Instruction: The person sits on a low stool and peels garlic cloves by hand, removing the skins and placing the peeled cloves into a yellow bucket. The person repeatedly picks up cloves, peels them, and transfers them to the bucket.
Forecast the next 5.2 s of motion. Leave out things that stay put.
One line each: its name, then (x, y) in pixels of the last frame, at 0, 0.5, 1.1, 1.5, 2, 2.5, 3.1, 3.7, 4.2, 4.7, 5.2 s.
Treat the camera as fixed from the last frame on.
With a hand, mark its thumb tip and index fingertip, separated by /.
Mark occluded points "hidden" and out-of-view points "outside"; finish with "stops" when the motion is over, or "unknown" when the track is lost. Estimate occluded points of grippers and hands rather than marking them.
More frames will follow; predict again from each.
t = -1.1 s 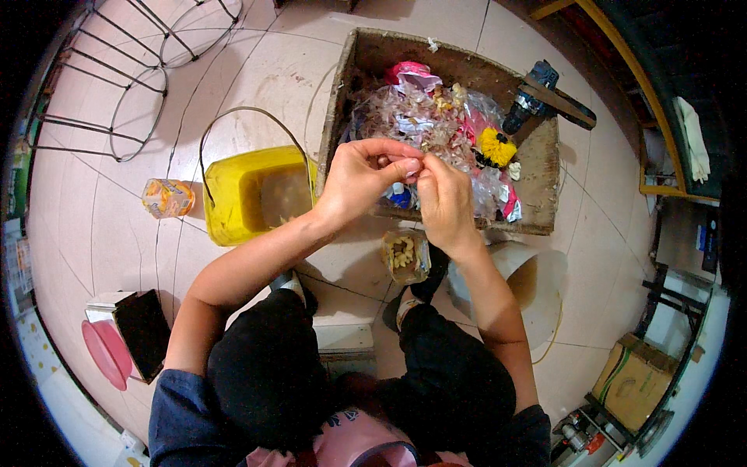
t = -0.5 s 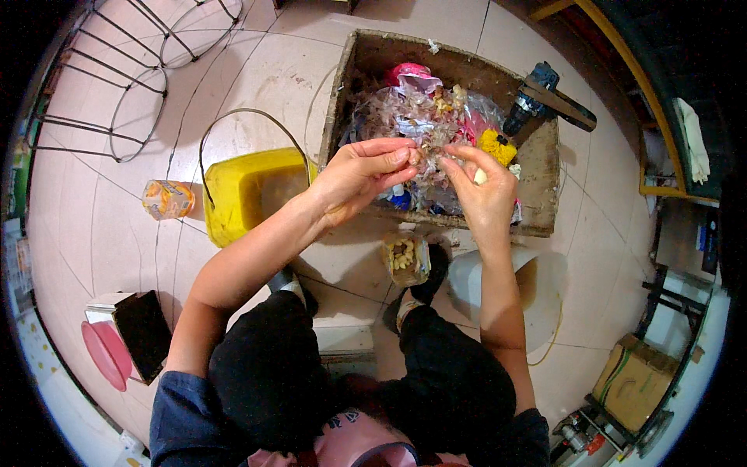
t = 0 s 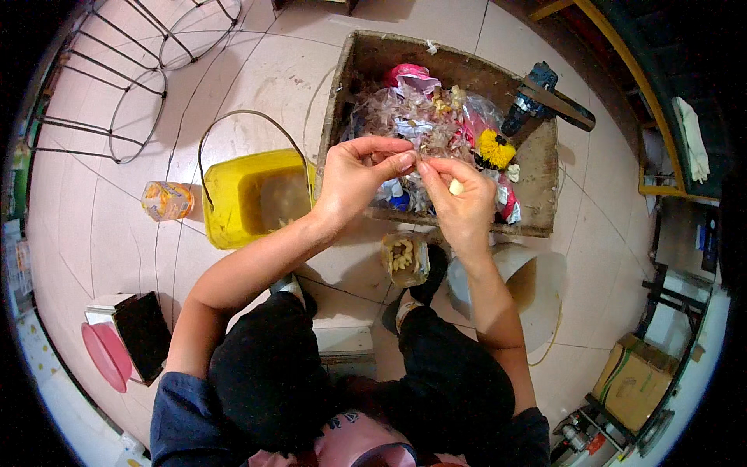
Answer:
peeled pale garlic clove: (455, 187) (457, 188) (483, 168) (460, 192) (476, 175) (482, 177) (459, 193) (450, 186) (463, 179) (448, 179) (456, 173)
left hand: (408, 159)/(407, 150) (409, 165)/(417, 164) (408, 169)/(419, 159) (409, 170)/(415, 157) (413, 167)/(422, 157) (403, 151)/(417, 147) (407, 154)/(415, 155) (408, 156)/(411, 152) (407, 149)/(415, 149) (404, 156)/(407, 150) (407, 149)/(414, 155)
right hand: (425, 166)/(426, 163) (429, 169)/(439, 171) (450, 160)/(460, 152) (428, 177)/(435, 175) (451, 161)/(461, 160) (448, 167)/(456, 161) (424, 172)/(428, 162) (418, 169)/(422, 164) (427, 161)/(430, 150) (416, 163)/(421, 162) (422, 160)/(426, 163)

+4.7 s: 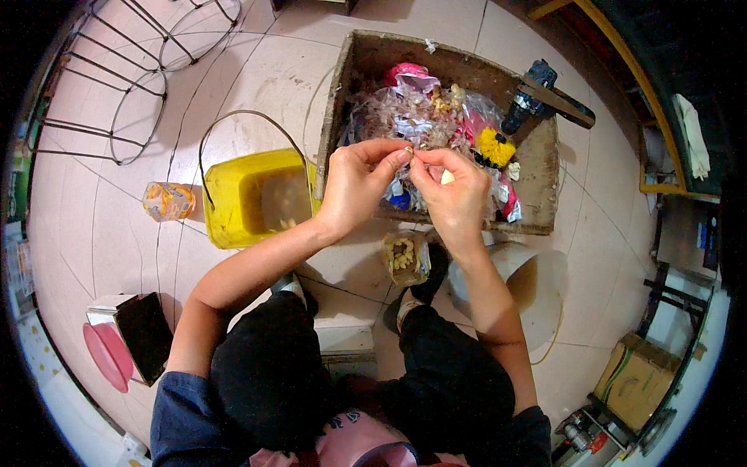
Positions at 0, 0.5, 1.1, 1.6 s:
small garlic clove: (410, 152) (411, 151) (472, 173) hidden
left hand: (403, 155)/(406, 149) (406, 147)/(413, 154) (382, 116)/(416, 147) (349, 105)/(414, 128)
right hand: (415, 161)/(420, 160) (421, 159)/(425, 161) (456, 171)/(455, 171) (401, 262)/(400, 256)

